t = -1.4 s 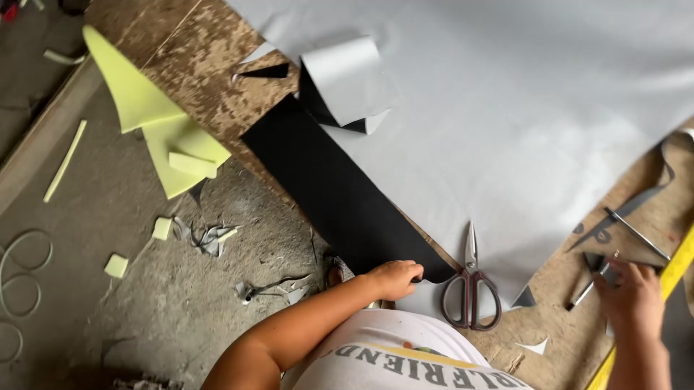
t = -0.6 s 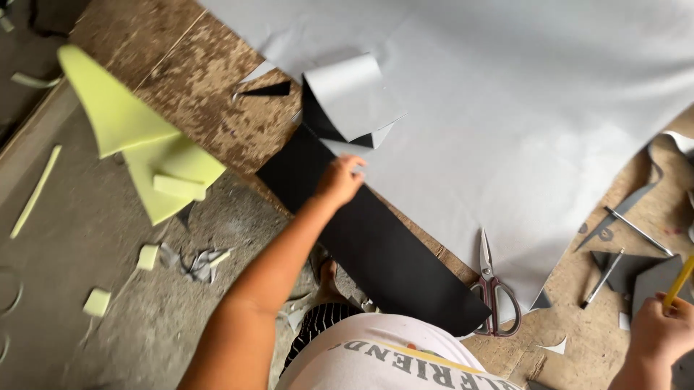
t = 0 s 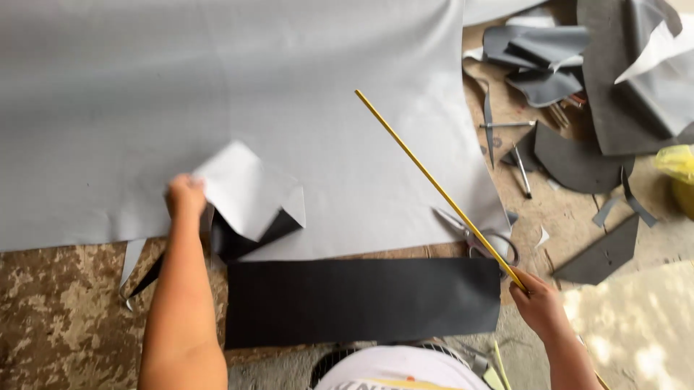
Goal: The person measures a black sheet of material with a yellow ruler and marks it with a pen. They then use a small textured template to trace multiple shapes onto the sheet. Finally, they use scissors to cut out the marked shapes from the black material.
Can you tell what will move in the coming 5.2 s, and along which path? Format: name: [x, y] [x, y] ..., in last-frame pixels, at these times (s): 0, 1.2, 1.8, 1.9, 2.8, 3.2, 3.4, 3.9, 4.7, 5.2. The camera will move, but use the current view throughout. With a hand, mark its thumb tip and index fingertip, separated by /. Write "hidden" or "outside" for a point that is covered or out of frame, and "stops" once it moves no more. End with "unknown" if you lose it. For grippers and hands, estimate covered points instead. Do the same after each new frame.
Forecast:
long black material strip: [363, 301] [317, 293] [305, 288] stops
yellow ruler: [461, 214] [371, 222] [338, 304] [340, 301] [373, 296] [368, 294] [362, 293] [516, 178] stops
folded black and gray material piece: [249, 200] [211, 160] stops
clear pen with black cap: [522, 171] [522, 171] [522, 171] [522, 171] [522, 171] [522, 171] [522, 171] [520, 173] [292, 219] [203, 277]
left hand: [201, 180]/[197, 185] [166, 270]/[159, 272] [208, 317]/[172, 314] [212, 314]/[172, 312] [212, 309]/[173, 314] [222, 306]/[183, 310] [221, 302]/[184, 309] [219, 303]/[184, 309] [214, 309]/[171, 318] [213, 308]/[173, 317]
right hand: [517, 287]/[508, 271] [433, 299]/[436, 284] [349, 312]/[332, 287] [367, 306]/[351, 284] [462, 297]/[458, 281] [461, 290]/[464, 275] [476, 260]/[487, 249] [507, 210]/[514, 205] [270, 220]/[273, 225] [164, 296]/[168, 304]

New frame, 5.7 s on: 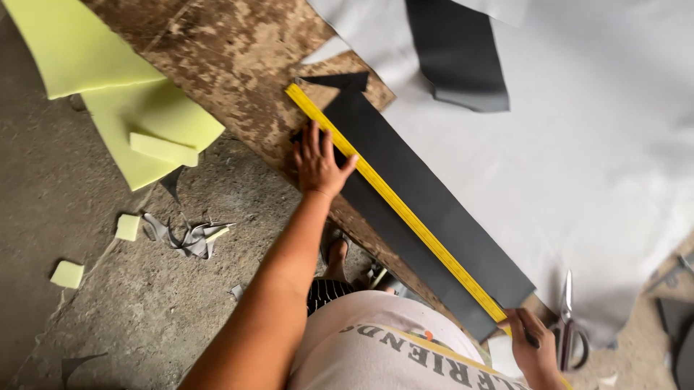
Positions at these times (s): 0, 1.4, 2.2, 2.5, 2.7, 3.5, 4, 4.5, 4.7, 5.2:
long black material strip: [418, 211] [531, 168] [414, 253] [416, 255] [420, 260] [421, 249] [471, 243] [494, 220] [506, 222] [506, 222]
clear pen with black cap: [518, 325] outside outside outside outside [488, 248] [566, 278] [528, 198] [543, 214] [543, 214]
small dark textured template: hidden outside outside outside [642, 278] [442, 265] [492, 271] [468, 213] [470, 213] [461, 201]
left hand: [355, 155]/[328, 130] [609, 169]/[597, 165] [396, 329]/[389, 324] [415, 294]/[410, 288] [421, 301]/[399, 299] [399, 227]/[410, 208] [470, 204]/[465, 200] [413, 255]/[436, 246] [409, 265]/[437, 254] [438, 263]/[445, 258]
right hand: [511, 311]/[500, 315] [687, 353]/[692, 340] outside [689, 290]/outside [613, 295]/[652, 284] [428, 291]/[449, 275] [468, 287]/[496, 284] [451, 231]/[475, 216] [456, 239]/[484, 224] [458, 227]/[486, 219]

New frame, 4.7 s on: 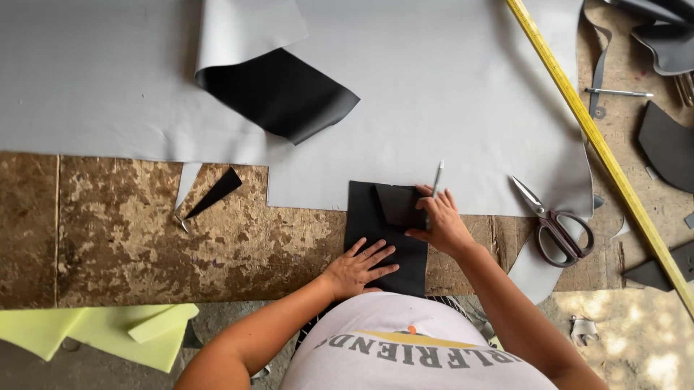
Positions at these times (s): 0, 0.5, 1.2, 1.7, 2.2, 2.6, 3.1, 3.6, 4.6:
clear pen with black cap: [436, 186] [430, 191] [470, 225] [441, 186] [449, 199] [447, 194] stops
small dark textured template: [402, 206] [386, 206] [390, 198] stops
left hand: [386, 293]/[400, 266] [408, 270]/[412, 259] [407, 272]/[415, 241] [376, 210]/[381, 195] [370, 201]/[364, 183] [368, 196]/[362, 182] [368, 196]/[361, 177] [366, 197]/[355, 168] [365, 196]/[363, 181]
right hand: [407, 237]/[416, 210] [397, 232]/[412, 209] [425, 247]/[441, 245] [399, 217]/[420, 207] [404, 223]/[425, 219] [402, 218]/[423, 215] stops

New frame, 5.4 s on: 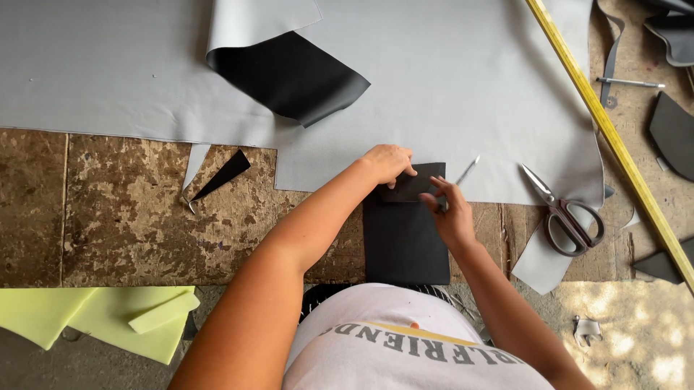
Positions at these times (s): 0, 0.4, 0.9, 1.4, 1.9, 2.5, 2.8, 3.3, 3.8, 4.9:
long black material strip: [406, 225] [406, 225] [406, 225] [406, 225] [406, 225] [406, 225] [406, 225] [406, 225] [406, 222] [429, 212]
clear pen with black cap: [461, 179] [386, 195] [402, 214] [446, 211] [458, 179] [423, 149] [567, 100] [508, 76] stops
small dark textured template: [410, 185] [411, 184] [411, 184] [411, 184] [411, 184] [401, 184] [517, 113] [555, 112] stops
scissors with maroon handles: [563, 211] [563, 211] [563, 211] [563, 211] [563, 211] [563, 211] [563, 211] [567, 211] [541, 231] [469, 236]
left hand: [389, 186]/[412, 175] [387, 184]/[412, 175] [400, 185]/[414, 174] [412, 182]/[405, 178] [390, 193]/[407, 177] [384, 195]/[386, 166] [378, 241]/[371, 218] [463, 274]/[447, 225] [452, 237]/[449, 213] [456, 242]/[454, 217]
right hand: [421, 200]/[437, 196] [386, 197]/[379, 189] [396, 209]/[390, 210] [446, 207]/[435, 205] [458, 178]/[446, 177] [407, 207]/[418, 178] [504, 151]/[534, 109] [567, 232]/[582, 204] [526, 236]/[534, 223] [452, 218]/[451, 233]

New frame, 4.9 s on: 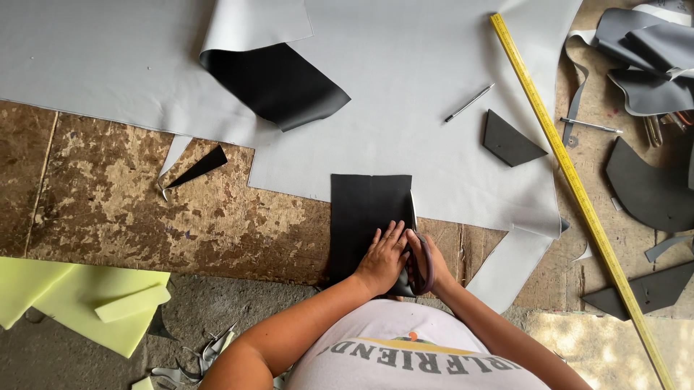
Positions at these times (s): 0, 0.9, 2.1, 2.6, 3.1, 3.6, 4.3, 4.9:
small dark textured template: [510, 141] [510, 141] [506, 125] [401, 188] [383, 180] [382, 177] stops
scissors with maroon handles: [418, 247] [421, 223] [510, 222] stops
left hand: [409, 253]/[410, 230] [413, 254]/[413, 230] [406, 247]/[411, 219] [381, 234]/[386, 231] [356, 200]/[360, 187] [355, 195]/[358, 186] [350, 191]/[356, 182] [349, 190]/[356, 184]
right hand: [406, 230]/[406, 245] [405, 204]/[411, 219] [491, 149]/[518, 120] [404, 189]/[413, 155] [404, 202]/[406, 188] [404, 194]/[404, 181] stops

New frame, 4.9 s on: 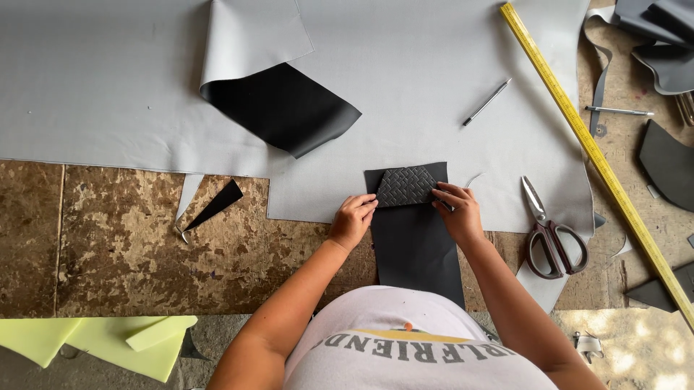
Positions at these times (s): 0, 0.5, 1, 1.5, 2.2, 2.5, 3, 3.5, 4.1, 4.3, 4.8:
clear pen with black cap: [487, 102] [487, 102] [487, 102] [487, 102] [475, 96] [394, 163] [412, 137] [449, 159] [528, 219] [493, 215] [472, 228]
small dark textured template: [407, 186] [408, 185] [409, 184] [415, 182] [414, 182] [414, 182] [414, 182] [414, 182] [424, 195] [424, 229] [417, 244]
left hand: [373, 207]/[380, 201] [373, 209]/[377, 203] [378, 204]/[381, 199] [408, 206]/[411, 204] [416, 216]/[430, 196] [418, 211]/[429, 194] [417, 212]/[429, 196] [413, 214]/[427, 196] [407, 216]/[416, 174] [428, 250]/[428, 240] [398, 185]/[396, 168]
right hand: [435, 201]/[432, 188] [443, 195]/[435, 190] [444, 195]/[435, 189] [458, 177]/[446, 172] [473, 97]/[476, 90] [397, 151]/[392, 155] [413, 136]/[413, 137] [456, 157]/[452, 156] [473, 226]/[487, 221] [444, 247]/[459, 231] [425, 266]/[442, 252]

